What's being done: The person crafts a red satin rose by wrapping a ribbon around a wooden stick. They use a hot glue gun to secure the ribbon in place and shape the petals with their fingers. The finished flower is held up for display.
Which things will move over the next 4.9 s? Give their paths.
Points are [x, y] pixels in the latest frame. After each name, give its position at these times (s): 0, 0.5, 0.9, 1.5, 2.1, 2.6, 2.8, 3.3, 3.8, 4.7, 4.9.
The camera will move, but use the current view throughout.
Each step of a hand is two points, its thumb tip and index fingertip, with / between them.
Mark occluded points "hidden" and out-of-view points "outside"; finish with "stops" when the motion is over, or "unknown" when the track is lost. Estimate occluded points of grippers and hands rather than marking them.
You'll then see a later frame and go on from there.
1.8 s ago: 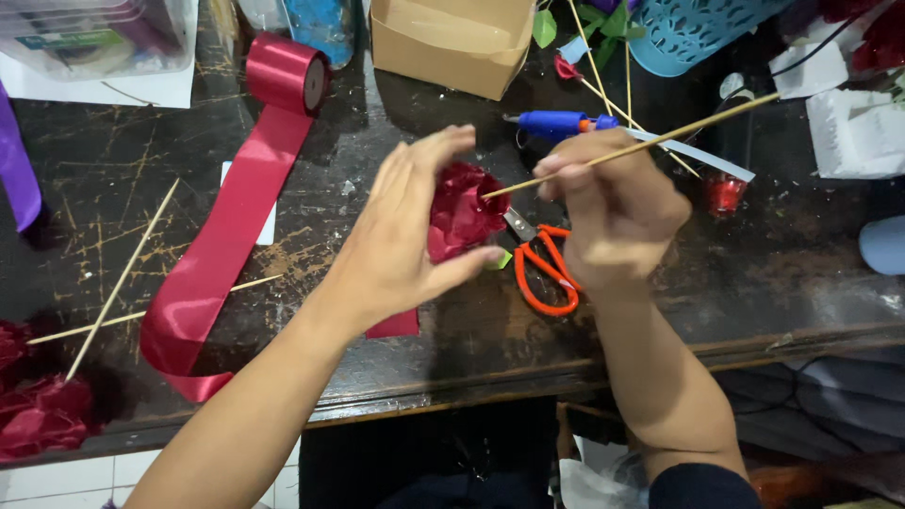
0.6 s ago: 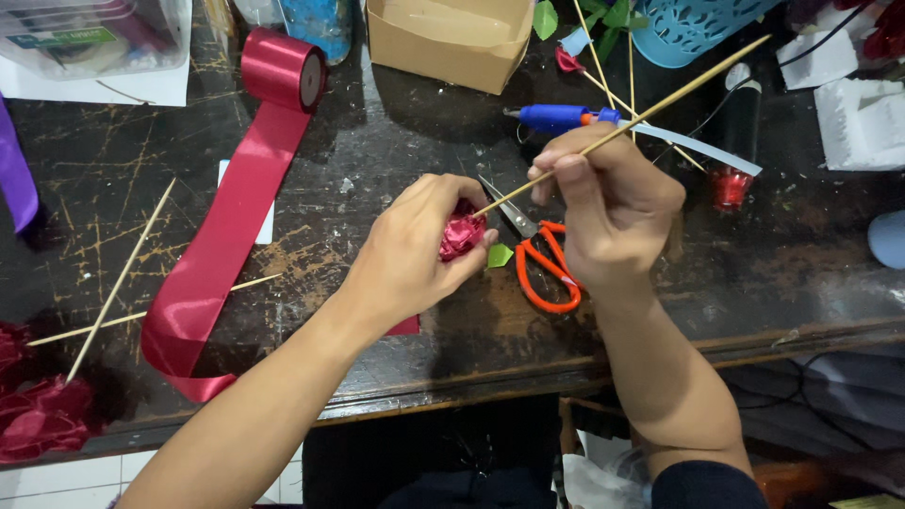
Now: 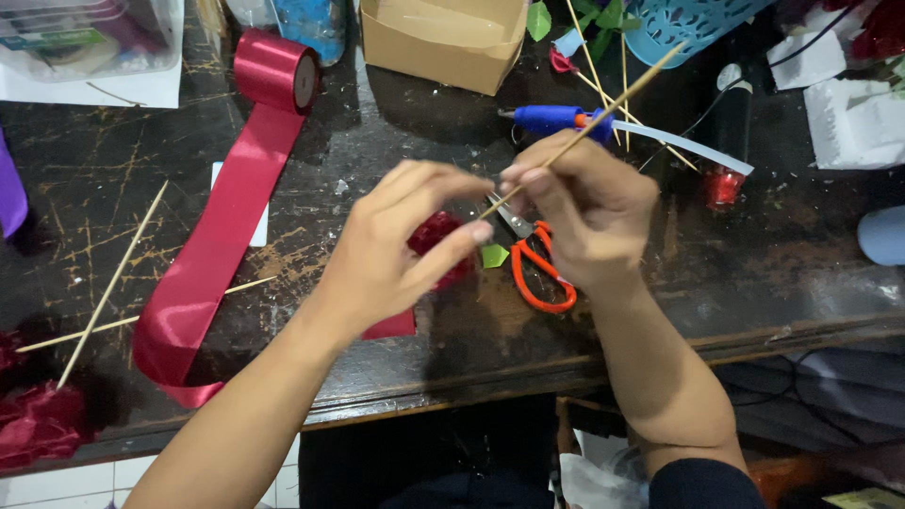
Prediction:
red satin rose on a wooden stick: [443, 243] [400, 203] [393, 207] [402, 211] [406, 200] [413, 197] [413, 198] [421, 191] stops
blue hot glue gun: [563, 122] [565, 125] [587, 135] [523, 201] [551, 195] [549, 185] [530, 199] [537, 188] [536, 190] [550, 186] [544, 192]
left hand: [490, 233]/[488, 193] [387, 146]/[385, 137] [383, 149]/[381, 135] [403, 161]/[401, 152] [393, 155]/[397, 146] [398, 160]/[404, 148] [398, 161]/[403, 154] [405, 167]/[417, 163] [409, 173]/[426, 165] [398, 163]/[417, 152] [396, 163]/[418, 156]
right hand: [529, 170]/[509, 178] [566, 166]/[620, 160] [557, 168]/[564, 149] [489, 234]/[526, 219] [508, 227]/[523, 204] [510, 219]/[529, 204] [493, 232]/[526, 212] [501, 221]/[544, 211] [502, 222]/[542, 215] [512, 216]/[533, 194] [505, 221]/[536, 206]

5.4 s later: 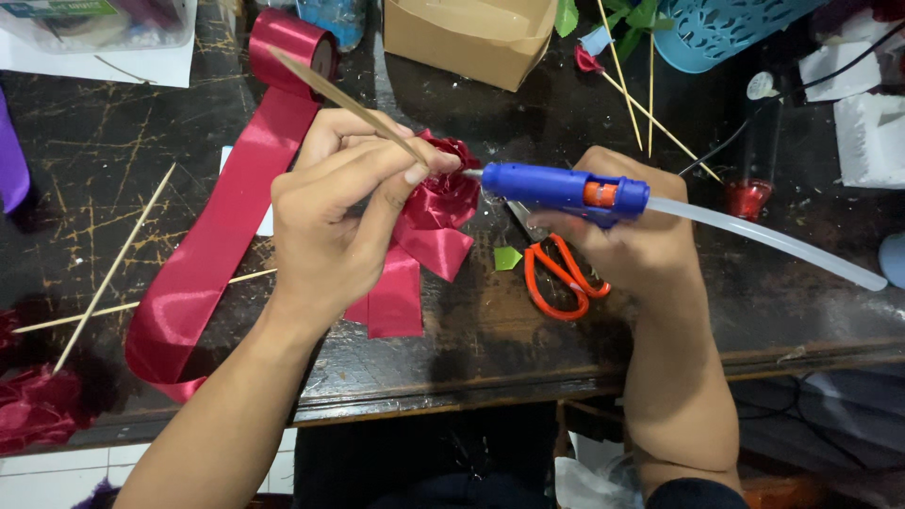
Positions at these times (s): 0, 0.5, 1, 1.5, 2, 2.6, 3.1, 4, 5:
red satin rose on a wooden stick: [443, 187] [443, 182] [441, 206] [449, 192] [465, 180] [470, 207] stops
blue hot glue gun: [566, 191] [613, 161] [585, 122] stops
left hand: [424, 160]/[449, 156] [418, 161]/[447, 157] [435, 173]/[451, 165] [485, 203]/[486, 188] [427, 154]/[466, 143] [420, 189]/[438, 150] [453, 235]/[454, 188] [461, 227]/[463, 204] [462, 221]/[456, 153]
right hand: [526, 218]/[577, 213] [574, 194]/[597, 146] [573, 146]/[598, 143] [501, 214]/[495, 207] [575, 194]/[548, 192] [516, 185]/[499, 191] [501, 223]/[502, 197] [502, 218]/[494, 200] [489, 213]/[483, 195]

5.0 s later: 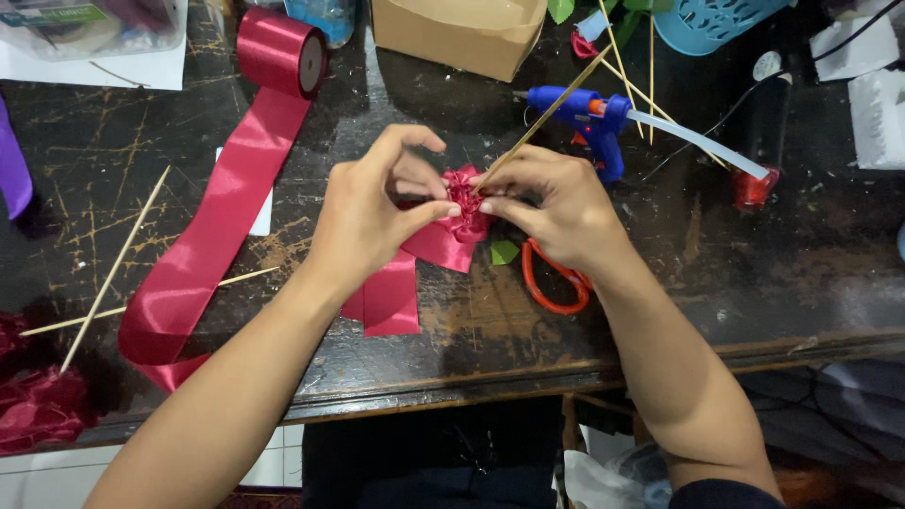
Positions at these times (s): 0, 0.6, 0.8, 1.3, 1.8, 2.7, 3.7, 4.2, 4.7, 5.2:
red satin rose on a wooden stick: [465, 202] [463, 197] [459, 196] [459, 198] [458, 195] [456, 197] [460, 208] [460, 208] [454, 205] [443, 201]
left hand: [455, 216]/[445, 147] [460, 208]/[447, 166] [455, 212]/[445, 163] [460, 210]/[456, 141] [465, 208]/[460, 137] [446, 210]/[452, 153] [450, 212]/[457, 181] [459, 202]/[465, 200] [450, 198]/[464, 194] [443, 205]/[446, 166]
right hand: [482, 207]/[475, 189] [477, 200]/[472, 188] [475, 197]/[469, 187] [477, 193]/[465, 185] [472, 194]/[464, 182] [467, 200]/[467, 191] [473, 200]/[468, 195] [474, 199]/[464, 195] [471, 200]/[466, 193] [459, 204]/[453, 185]

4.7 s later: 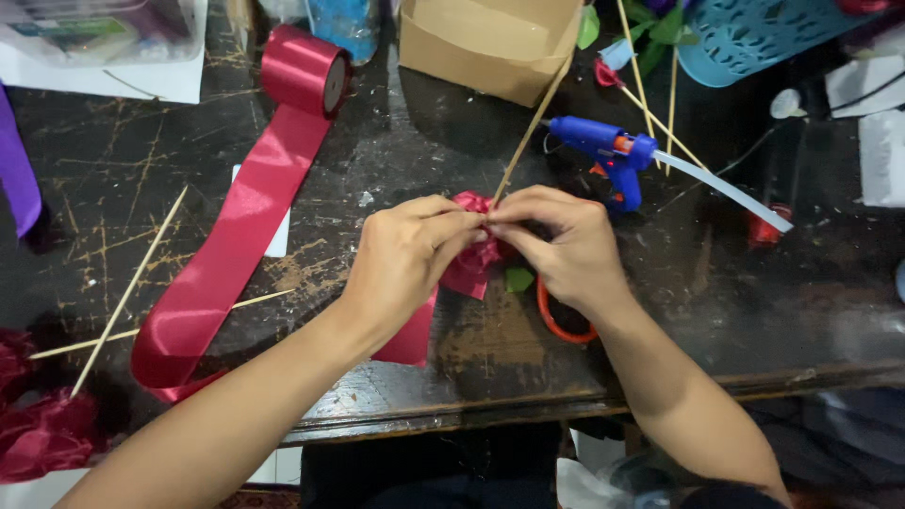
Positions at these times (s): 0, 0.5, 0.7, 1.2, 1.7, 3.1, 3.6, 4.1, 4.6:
red satin rose on a wooden stick: [475, 233] [465, 229] [455, 224] [463, 239] [461, 245] [473, 233] [465, 215] [452, 184] [545, 187]
left hand: [473, 228]/[487, 224] [465, 233]/[472, 198] [455, 240]/[459, 204] [460, 247]/[459, 227] [448, 239]/[455, 232] [462, 225]/[450, 244] [459, 224]/[472, 214] [461, 224]/[456, 227] [475, 265]/[471, 178]
right hand: [492, 227]/[487, 221] [480, 231]/[474, 211] [470, 230]/[468, 211] [473, 234]/[467, 229] [471, 238]/[463, 233] [481, 232]/[486, 230] [480, 233]/[477, 235] [493, 263]/[485, 281] [558, 248]/[564, 280]

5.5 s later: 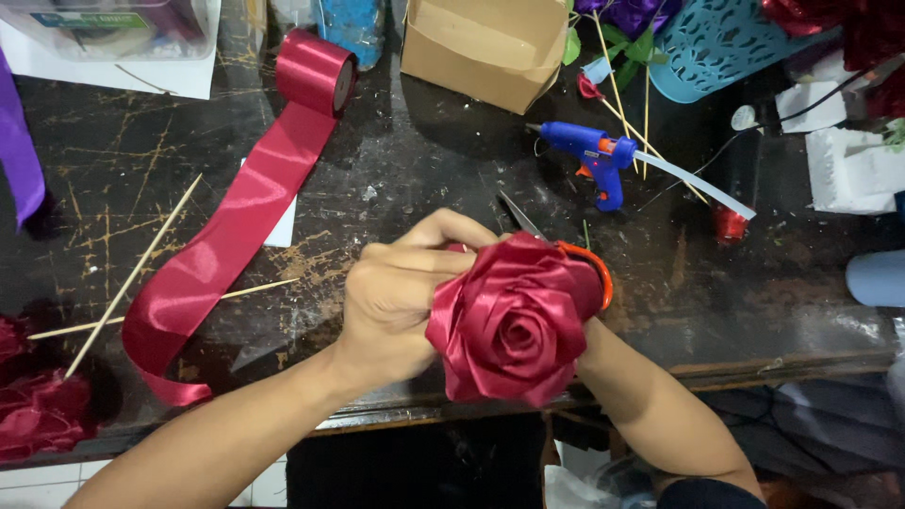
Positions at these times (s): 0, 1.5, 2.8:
red satin rose on a wooden stick: [515, 322] [580, 267] [511, 246]
left hand: [497, 321]/[505, 310] [497, 282]/[503, 217] [502, 288]/[476, 166]
right hand: [549, 223]/[554, 235] [531, 228]/[539, 226] [502, 227]/[517, 214]

